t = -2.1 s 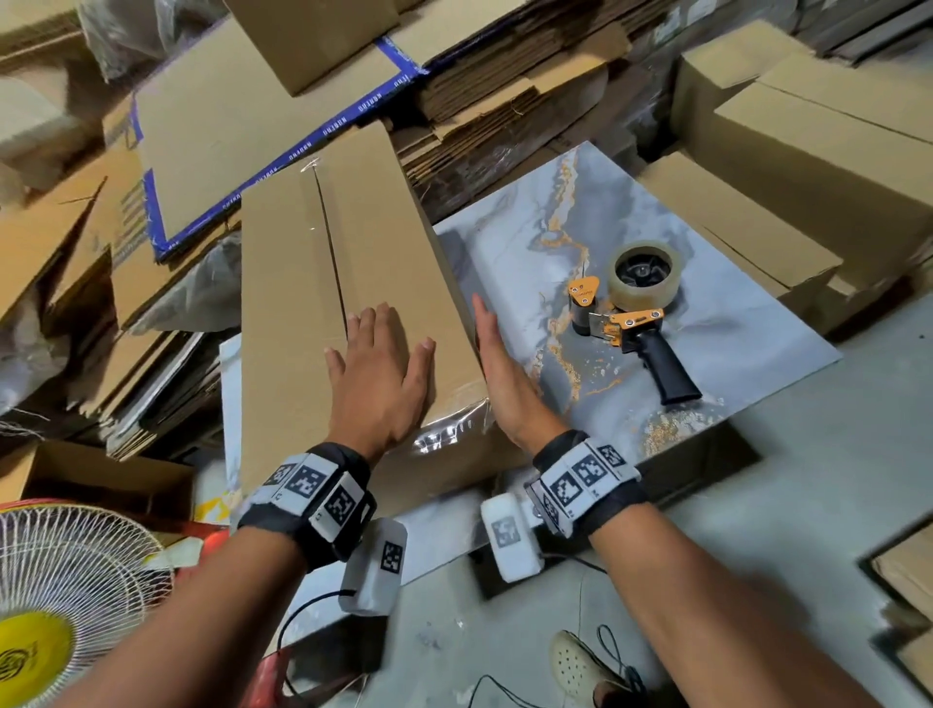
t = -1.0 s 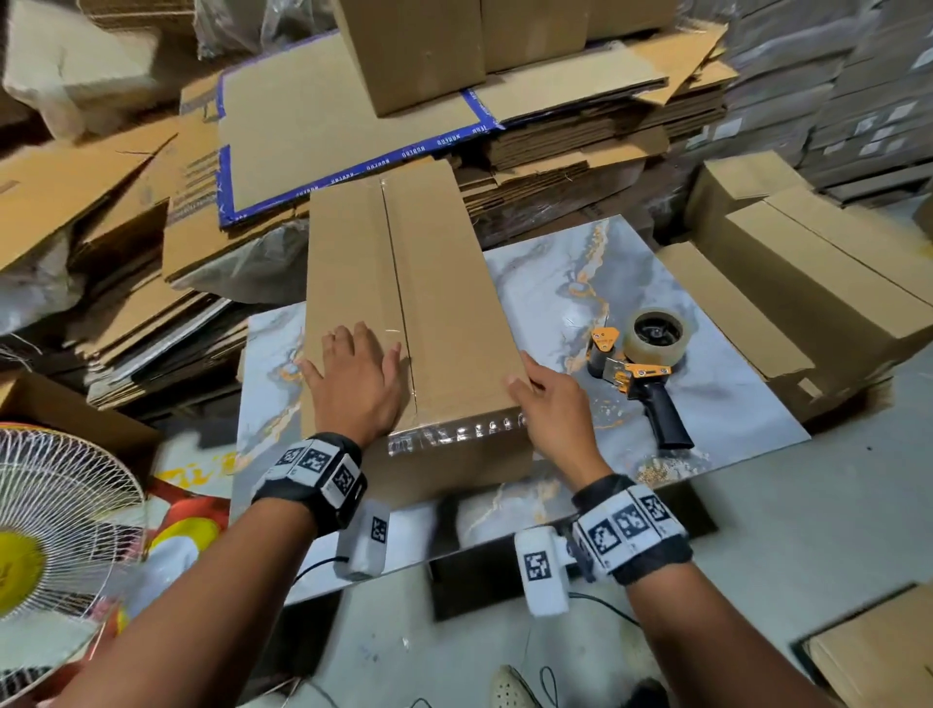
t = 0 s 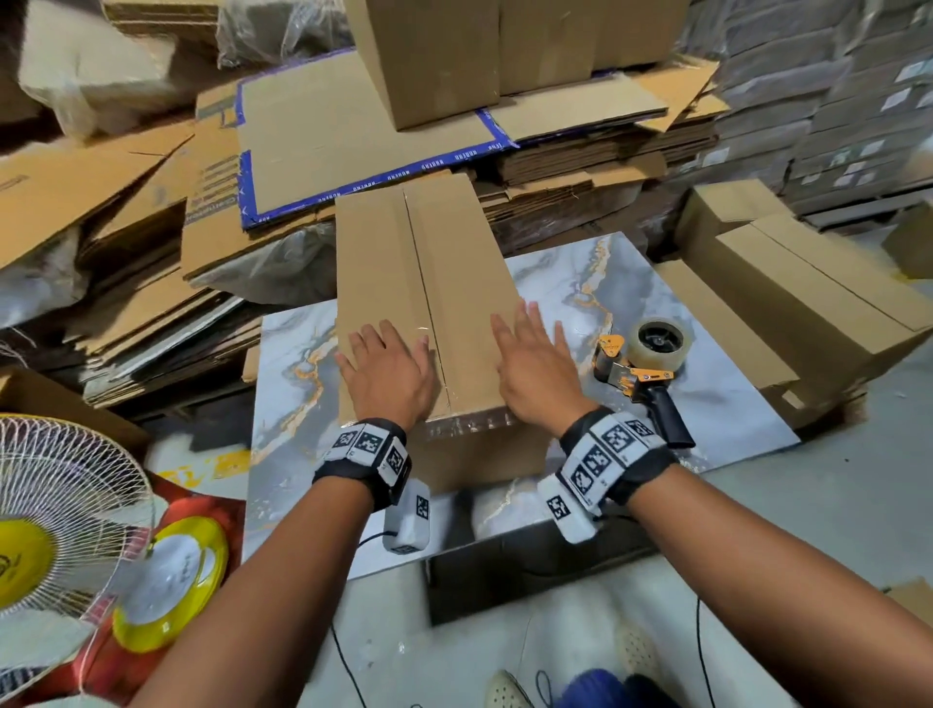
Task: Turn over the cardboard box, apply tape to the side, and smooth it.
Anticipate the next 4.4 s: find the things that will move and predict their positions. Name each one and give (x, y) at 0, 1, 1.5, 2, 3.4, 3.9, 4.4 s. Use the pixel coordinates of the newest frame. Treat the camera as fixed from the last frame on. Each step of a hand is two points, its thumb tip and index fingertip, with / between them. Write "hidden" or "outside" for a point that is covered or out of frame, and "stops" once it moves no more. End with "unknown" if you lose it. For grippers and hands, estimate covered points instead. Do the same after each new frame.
long brown cardboard box: (430, 324) (431, 332) (430, 331) (423, 339) (431, 344) stops
left hand: (418, 339)/(382, 329) (404, 373)/(385, 336) (300, 433)/(303, 420) (353, 443)/(351, 424) (366, 439)/(366, 425) (381, 430)/(362, 421) (375, 424)/(360, 414)
right hand: (510, 364)/(497, 310) (487, 360)/(480, 331) (473, 358)/(480, 334) (466, 365)/(484, 346) (459, 363)/(475, 352) stops

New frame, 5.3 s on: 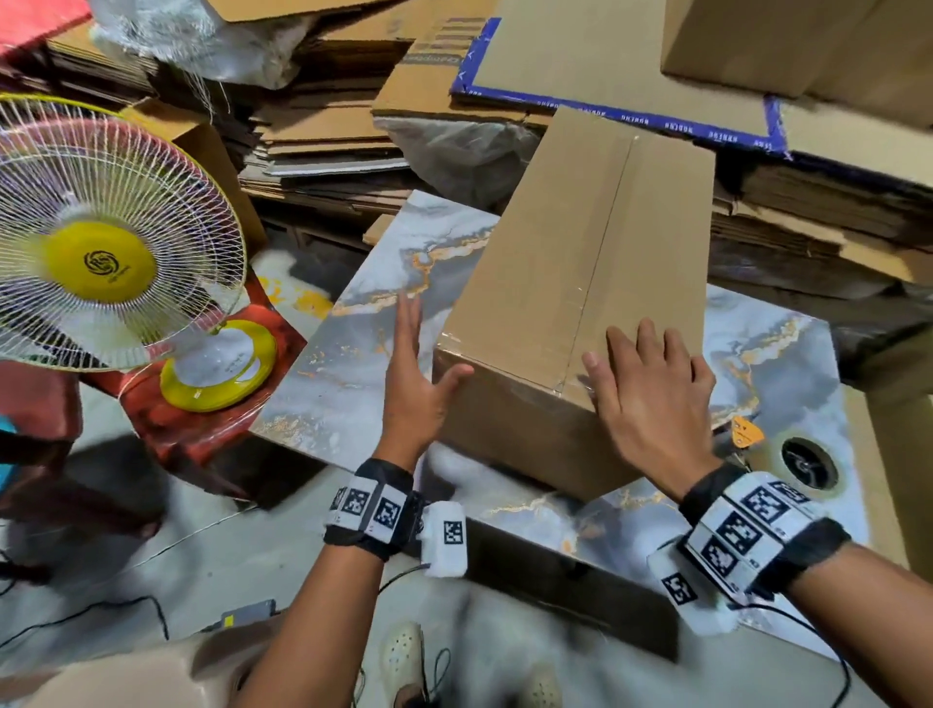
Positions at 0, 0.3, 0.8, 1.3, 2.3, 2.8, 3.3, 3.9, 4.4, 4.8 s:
long brown cardboard box: (590, 299) (592, 289) (591, 289) (602, 286) (611, 298) (609, 299) (597, 297) (586, 296) stops
left hand: (479, 357)/(407, 291) (529, 368)/(438, 287) (526, 408)/(501, 311) (614, 375)/(598, 324) (577, 360)/(584, 327) (581, 369)/(586, 326) (579, 366)/(578, 330) (577, 346)/(547, 335) (543, 321)/(513, 323) (527, 316)/(505, 324)
right hand: (591, 351)/(605, 348) (594, 347)/(607, 342) (599, 351)/(604, 344) (721, 420)/(707, 389) (651, 438)/(664, 399) (633, 438)/(669, 401) (627, 421)/(630, 377) (586, 445)/(633, 391) (560, 420)/(596, 352) (537, 397)/(580, 331)

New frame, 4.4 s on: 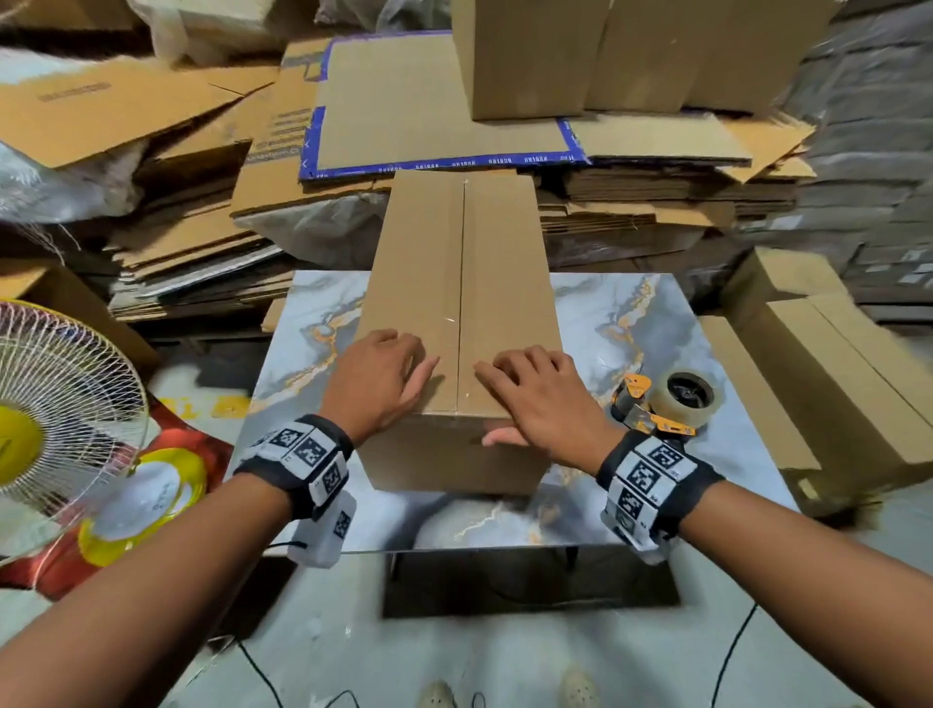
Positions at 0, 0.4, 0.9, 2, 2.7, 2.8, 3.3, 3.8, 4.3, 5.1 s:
long brown cardboard box: (459, 324) (458, 322) (459, 323) (461, 319) (460, 319) (461, 319) (460, 316) (464, 313) (463, 318) (400, 354)
left hand: (431, 356)/(410, 366) (418, 356)/(405, 369) (395, 343)/(391, 366) (383, 338)/(387, 351) (388, 342)/(390, 352) (389, 343)/(391, 356) (391, 349)/(391, 364) (392, 351)/(392, 363) (390, 349)/(392, 363) (388, 412)/(340, 391)
right hand: (475, 432)/(485, 366) (449, 420)/(467, 353) (447, 439)/(466, 348) (410, 385)/(427, 331) (413, 417)/(417, 349) (450, 415)/(454, 356) (550, 357)/(544, 346) (505, 390)/(566, 377) (564, 350)/(590, 336) (520, 410)/(496, 348)

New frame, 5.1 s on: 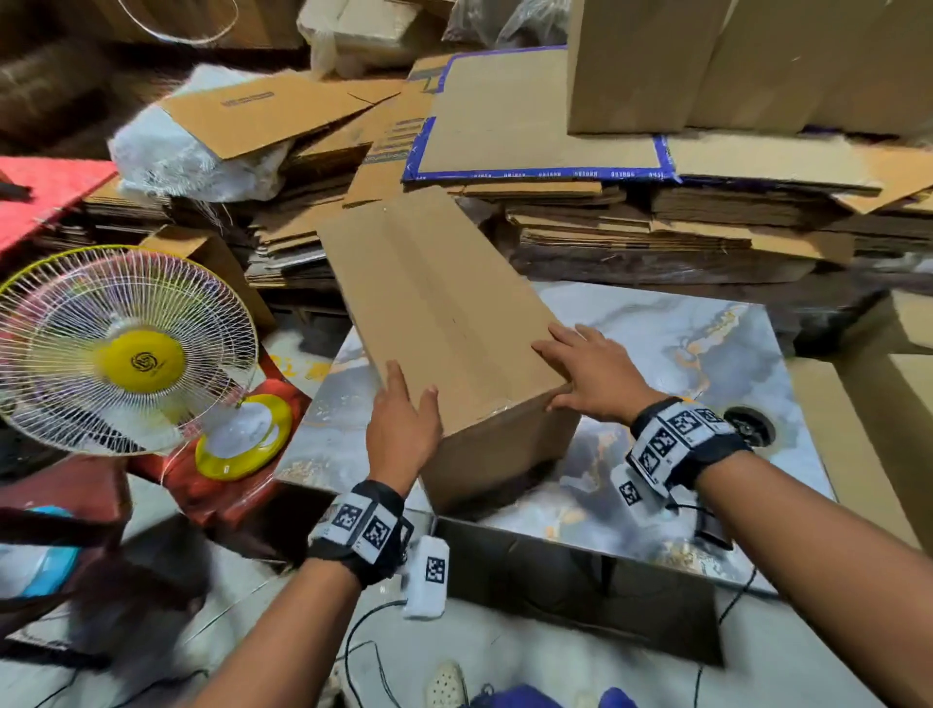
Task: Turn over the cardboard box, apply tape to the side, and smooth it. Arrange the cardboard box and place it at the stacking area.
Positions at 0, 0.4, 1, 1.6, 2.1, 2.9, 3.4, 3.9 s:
long brown cardboard box: (449, 336) (451, 348) (478, 333) (495, 327) (500, 318) (557, 327) (585, 315) (603, 312)
left hand: (429, 383)/(395, 359) (545, 398)/(549, 367) (427, 331)/(403, 346) (379, 334)/(368, 339) (396, 306)/(382, 312) (583, 369)/(572, 339) (663, 414)/(639, 369) (651, 412)/(636, 367)
right hand: (550, 405)/(538, 345) (591, 344)/(578, 327) (568, 350)/(559, 326) (543, 326)/(530, 311) (522, 353)/(533, 338) (665, 390)/(666, 383) (695, 478)/(711, 500) (680, 489)/(688, 490)

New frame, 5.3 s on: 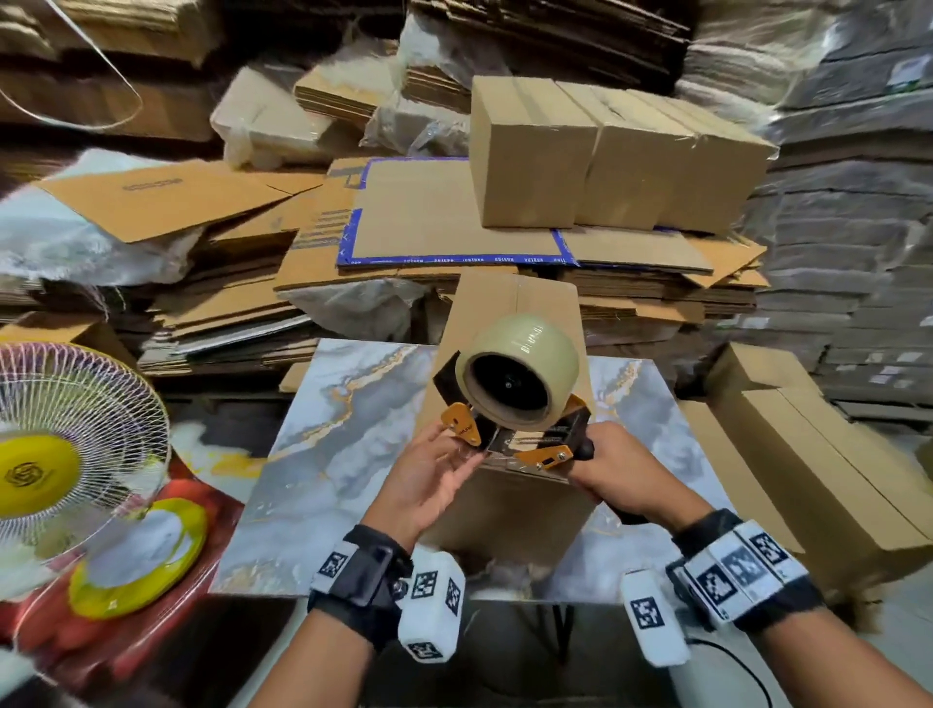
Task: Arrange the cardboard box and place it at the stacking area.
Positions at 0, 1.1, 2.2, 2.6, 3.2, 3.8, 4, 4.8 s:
long brown cardboard box: (510, 423) (510, 423) (510, 423) (527, 398) (542, 394) (537, 388) (516, 387) (520, 395)
orange and black tape dispenser with clear tape roll: (518, 409) (475, 412) (465, 426) (466, 421) (540, 435) (544, 441) (499, 440) (546, 476)
left hand: (466, 447)/(471, 419) (374, 443)/(385, 434) (388, 449)/(407, 440) (410, 452)/(427, 472) (414, 445)/(429, 460) (456, 495)/(449, 441) (418, 483)/(415, 442) (497, 513)/(489, 468)
right hand: (563, 473)/(589, 473) (520, 461)/(549, 459) (512, 462)/(532, 459) (509, 461)/(523, 458) (578, 474)/(607, 469) (583, 485)/(595, 484) (533, 489)/(538, 485) (591, 522)/(597, 515)

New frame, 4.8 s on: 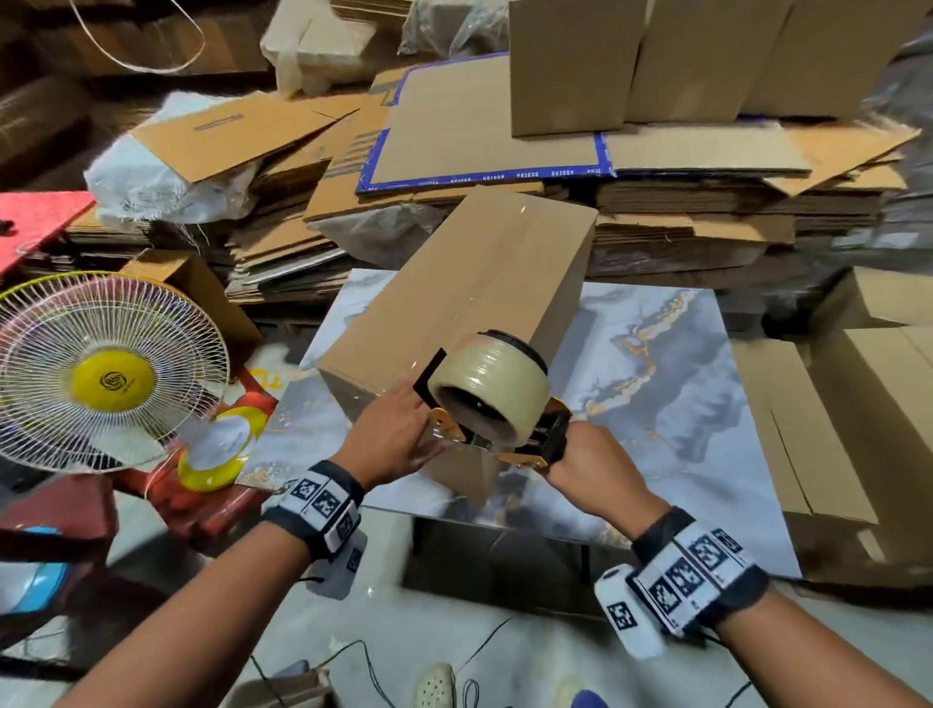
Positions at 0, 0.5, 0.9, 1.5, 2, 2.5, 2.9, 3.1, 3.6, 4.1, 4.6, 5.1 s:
long brown cardboard box: (466, 328) (468, 328) (462, 327) (464, 326) (477, 319) (459, 327) (458, 333) (453, 329) (456, 328) (456, 326) (442, 328) (441, 334)
orange and black tape dispenser with clear tape roll: (493, 413) (548, 450) (534, 449) (629, 437) (643, 441) stops
left hand: (446, 445)/(443, 401) (457, 437)/(442, 382) (461, 440)/(441, 384) (514, 421)/(482, 373) (541, 412)/(504, 368) (505, 357)/(491, 320) (507, 356)/(493, 328) (506, 357)/(488, 321) (505, 355)/(489, 319) (476, 351)/(480, 327) (420, 355)/(410, 329) (422, 355)/(413, 326)
right hand: (539, 463)/(549, 457) (592, 501)/(613, 506) (598, 507)/(607, 501) (602, 469)/(617, 478) (628, 436)/(627, 455) (573, 337)/(561, 324) (568, 329)/(563, 324) (548, 401)/(569, 383) (566, 348)/(574, 341) (554, 361)/(550, 372) (534, 377)/(548, 372) (491, 382)/(556, 377)

